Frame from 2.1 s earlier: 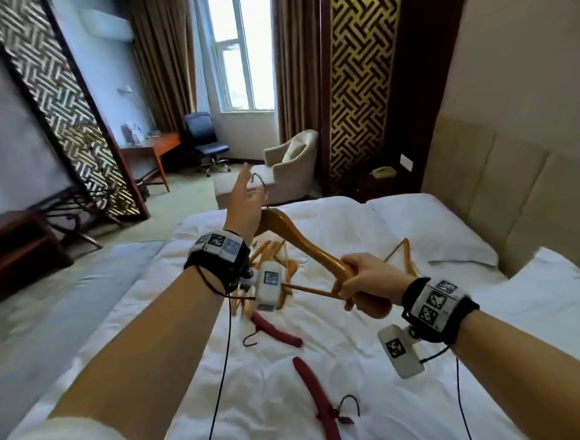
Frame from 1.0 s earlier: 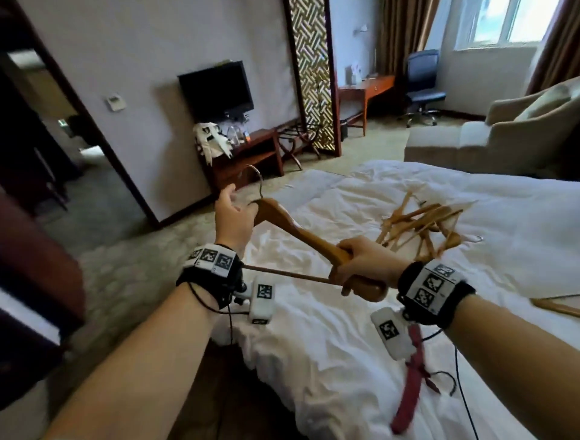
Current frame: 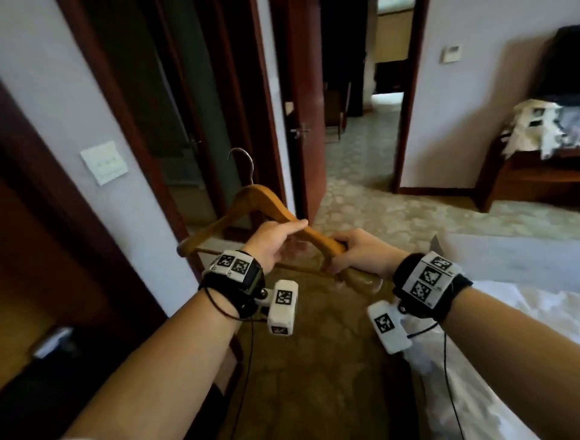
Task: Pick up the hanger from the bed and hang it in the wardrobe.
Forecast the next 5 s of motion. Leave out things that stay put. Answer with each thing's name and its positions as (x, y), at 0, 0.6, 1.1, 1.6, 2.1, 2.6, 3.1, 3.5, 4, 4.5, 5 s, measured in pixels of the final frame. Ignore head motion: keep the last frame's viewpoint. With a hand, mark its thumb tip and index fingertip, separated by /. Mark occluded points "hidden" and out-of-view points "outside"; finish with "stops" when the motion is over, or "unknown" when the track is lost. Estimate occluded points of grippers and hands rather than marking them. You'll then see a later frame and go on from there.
wide-shouldered wooden hanger: (263, 201) (142, 222) outside outside outside outside outside outside outside outside outside
left hand: (308, 222)/(306, 228) (188, 235)/(190, 242) (66, 230)/(67, 236) outside outside outside outside outside outside outside outside
right hand: (329, 272)/(321, 255) (226, 274)/(221, 262) (99, 272)/(97, 258) outside/(2, 195) outside outside outside outside outside outside outside

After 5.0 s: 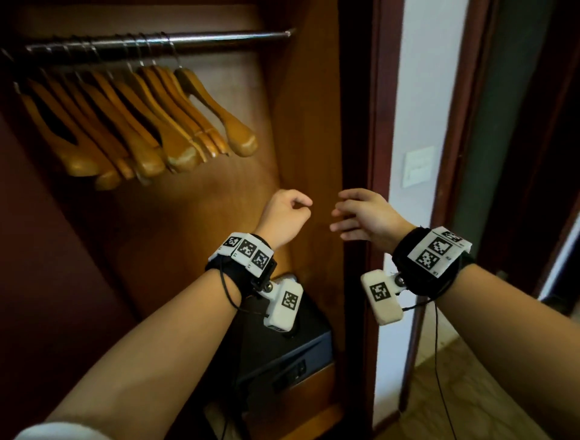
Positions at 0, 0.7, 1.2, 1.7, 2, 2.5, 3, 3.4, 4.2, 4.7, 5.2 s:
left hand: (307, 212)/(317, 204) outside unknown
right hand: (337, 204)/(337, 195) outside unknown

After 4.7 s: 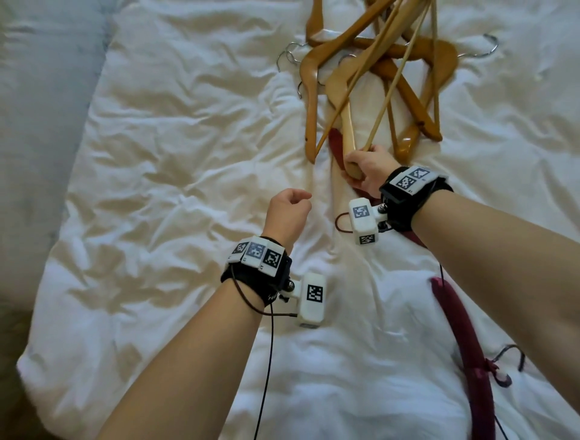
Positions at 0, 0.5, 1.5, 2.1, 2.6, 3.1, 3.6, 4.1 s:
pale wooden hanger: (342, 83) (369, 115) (571, 199) hidden hidden hidden hidden hidden
left hand: (304, 202)/(311, 194) (346, 206)/(355, 197) outside unknown
right hand: (345, 157)/(355, 153) (384, 174)/(387, 173) outside unknown

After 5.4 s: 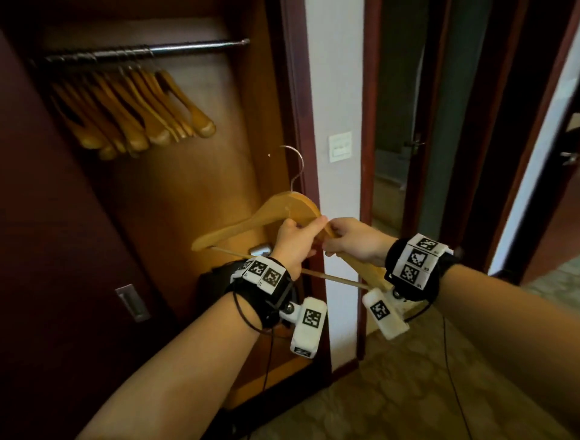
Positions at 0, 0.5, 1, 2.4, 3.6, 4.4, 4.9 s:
pale wooden hanger: (290, 207) (223, 182) (250, 154) (193, 75) (189, 92) stops
left hand: (323, 216)/(320, 222) (244, 184)/(243, 190) (271, 169)/(272, 170) (217, 91)/(216, 88) (189, 96)/(193, 92) (195, 132)/(195, 121) (215, 165)/(220, 153)
right hand: (326, 249)/(325, 245) (271, 225)/(277, 225) (284, 194)/(292, 196) (218, 105)/(223, 104) (200, 101)/(207, 94) (199, 128)/(203, 112) (223, 161)/(231, 143)

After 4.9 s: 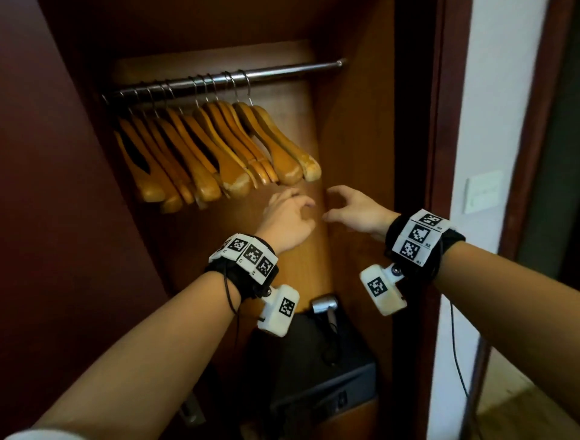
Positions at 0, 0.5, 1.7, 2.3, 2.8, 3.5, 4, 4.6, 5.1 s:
left hand: (309, 220)/(314, 203) (453, 284)/(460, 268) unknown
right hand: (321, 215)/(327, 188) (483, 288)/(489, 259) unknown

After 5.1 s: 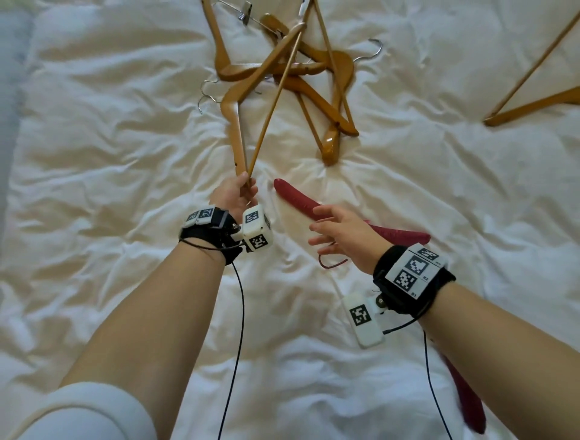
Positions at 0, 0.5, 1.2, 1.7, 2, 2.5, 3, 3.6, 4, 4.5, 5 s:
slim brown wooden hanger: (233, 100) (267, 145) (302, 169) (313, 157) (332, 141) (343, 153) (333, 190) (303, 88) outside hidden hidden
left hand: (246, 175)/(252, 180) (264, 230)/(267, 230) (284, 262)/(290, 258) (310, 222)/(311, 223) (306, 208)/(305, 202) (265, 212)/(281, 198) (217, 222)/(234, 215) (250, 213)/(251, 191) unknown
right hand: (312, 226)/(312, 212) (290, 215)/(292, 204) (319, 225)/(310, 218) (323, 218)/(313, 208) (328, 219)/(318, 203) (359, 192)/(374, 158) (339, 213)/(340, 212) (296, 220)/(293, 199) unknown

